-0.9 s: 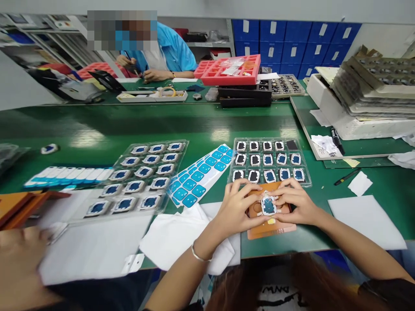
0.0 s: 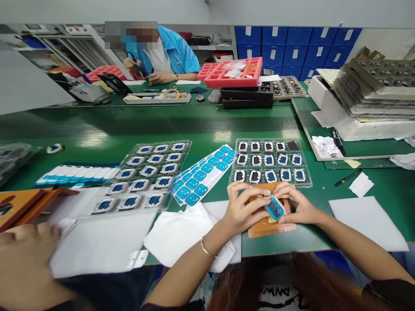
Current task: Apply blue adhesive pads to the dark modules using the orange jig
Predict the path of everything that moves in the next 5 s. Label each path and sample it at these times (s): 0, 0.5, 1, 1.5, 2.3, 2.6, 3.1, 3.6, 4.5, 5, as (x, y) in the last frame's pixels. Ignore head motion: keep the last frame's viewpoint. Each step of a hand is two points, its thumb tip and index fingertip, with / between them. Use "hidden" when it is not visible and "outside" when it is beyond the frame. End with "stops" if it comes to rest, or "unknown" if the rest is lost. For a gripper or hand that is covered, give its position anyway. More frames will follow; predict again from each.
white-framed dark module: (276, 209) (275, 211) (273, 207) (273, 204) (296, 163) (292, 146) stops
white-framed dark module: (280, 146) (280, 146) (280, 146) (280, 146) (280, 146) (280, 146) (280, 146) (279, 147) (278, 190) (278, 189)
left hand: (271, 211)/(269, 202) (267, 211)/(269, 217) (271, 215)/(268, 204) (269, 211)/(273, 209) (226, 165)/(221, 160) (225, 166)/(220, 162) (227, 166)/(219, 164) (226, 167)/(220, 162) (270, 223)/(271, 213) (270, 232)/(272, 215)
right hand: (279, 225)/(273, 200) (278, 229)/(271, 203) (278, 216)/(267, 200) (277, 214)/(268, 197) (300, 160)/(296, 157) (294, 150)/(290, 144) (297, 152)/(291, 149) (280, 152)/(277, 151) (288, 189)/(281, 190) (286, 196)/(284, 194)

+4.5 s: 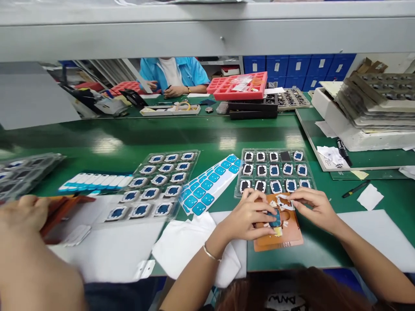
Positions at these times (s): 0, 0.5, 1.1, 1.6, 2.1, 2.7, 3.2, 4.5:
white-framed dark module: (285, 203) (285, 202) (280, 210) (277, 214) (277, 214) (277, 214) (277, 214) (292, 203)
left hand: (277, 236)/(278, 225) (276, 245)/(279, 227) (279, 236)/(272, 206) (280, 234)/(273, 208) (279, 232)/(274, 207) (278, 230)/(273, 208) (276, 228)/(274, 208) (232, 178)/(225, 171)
right hand: (294, 201)/(287, 202) (293, 208)/(290, 205) (288, 219)/(281, 216) (283, 224)/(279, 221) (280, 226)/(279, 220) (279, 228)/(278, 220) (279, 229)/(277, 219) (296, 208)/(290, 192)

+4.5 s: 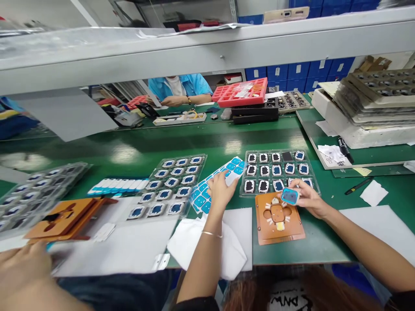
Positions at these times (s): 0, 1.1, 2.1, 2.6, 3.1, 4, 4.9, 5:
white-framed dark module: (290, 196) (292, 193) (293, 192) (288, 156) stops
white-framed dark module: (276, 157) (276, 157) (276, 157) (276, 157) (274, 157) (286, 205) (276, 210) (276, 211)
left hand: (237, 179)/(230, 173) (238, 173)/(236, 170) (278, 224)/(284, 220) (280, 229)/(283, 222) (280, 232)/(281, 223) (282, 229)/(281, 220) (281, 229)/(277, 202) (281, 229)/(277, 203)
right hand: (296, 203)/(291, 189) (298, 202)/(293, 186) (296, 200)/(291, 184) (288, 161)/(283, 155) (272, 162)/(271, 160) (294, 215)/(289, 206) (282, 222)/(279, 212) (282, 222)/(279, 211)

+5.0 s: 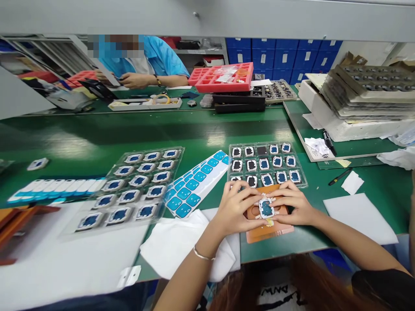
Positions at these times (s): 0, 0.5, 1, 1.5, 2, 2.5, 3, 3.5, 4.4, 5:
white-framed dark module: (266, 208) (267, 208) (277, 203) (280, 205) (281, 203) (286, 196) (288, 191) (265, 150) (262, 151) (262, 151)
white-framed dark module: (249, 151) (249, 151) (249, 151) (249, 151) (249, 151) (249, 151) (249, 151) (249, 151) (256, 171) (272, 206)
blue adhesive pad: hidden hidden hidden hidden hidden (255, 212) (269, 210) (267, 210) (266, 211) (268, 207)
left hand: (270, 225)/(265, 199) (272, 222)/(268, 198) (261, 199)/(258, 181) (198, 207)/(191, 196) (197, 202)/(188, 197) (246, 208)/(253, 208) (275, 227)/(270, 220) (269, 227)/(269, 216) stops
right hand: (271, 219)/(268, 208) (271, 217)/(271, 206) (279, 213)/(276, 191) (282, 213)/(276, 191) (281, 213)/(277, 191) (290, 206)/(281, 186) (291, 199)/(283, 182) (265, 156)/(262, 148) (260, 172)/(256, 169) (276, 221)/(273, 206)

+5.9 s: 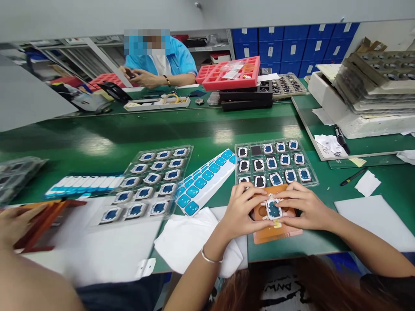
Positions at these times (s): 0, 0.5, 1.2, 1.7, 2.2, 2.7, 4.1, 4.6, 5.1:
white-framed dark module: (274, 209) (275, 211) (283, 206) (283, 206) (284, 207) (284, 207) (279, 162) (256, 151) (256, 150)
left hand: (276, 225)/(271, 199) (280, 235)/(280, 197) (203, 205)/(196, 201) (199, 206)/(186, 206) (199, 206)/(185, 205) (199, 206)/(189, 206) (271, 224)/(279, 216) stops
right hand: (279, 217)/(271, 209) (277, 222)/(275, 204) (285, 218)/(281, 196) (286, 218)/(280, 196) (286, 220)/(281, 198) (286, 220)/(280, 197) (269, 168)/(266, 155) (258, 161)/(254, 158) (257, 170)/(256, 167)

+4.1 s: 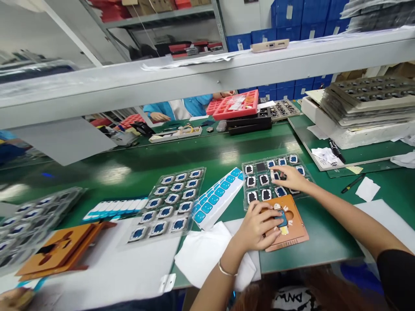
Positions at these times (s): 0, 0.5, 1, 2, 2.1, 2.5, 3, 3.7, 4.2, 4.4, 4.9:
white-framed dark module: (281, 175) (260, 166) stops
white-framed dark module: (264, 180) (264, 180) (263, 181) (287, 215) (287, 213) (282, 214) (280, 216) (280, 217) (284, 215) (288, 209) (289, 208)
left hand: (278, 230)/(285, 222) (278, 232)/(284, 223) (281, 233)/(284, 223) (279, 226)/(280, 224) (277, 222)/(279, 222) (283, 227)/(275, 206) (282, 228)/(276, 208) (282, 231)/(276, 212) (283, 237)/(279, 201) (247, 199)/(242, 186) (225, 194)/(216, 192)
right hand: (272, 180)/(269, 169) (263, 175)/(259, 173) (262, 183)/(261, 181) (292, 219)/(289, 215) (292, 219)/(288, 215) (289, 221)/(286, 216) (285, 224)/(282, 217) (285, 226)/(286, 222) (288, 226)/(285, 206) (293, 218)/(287, 200) (295, 217)/(287, 199)

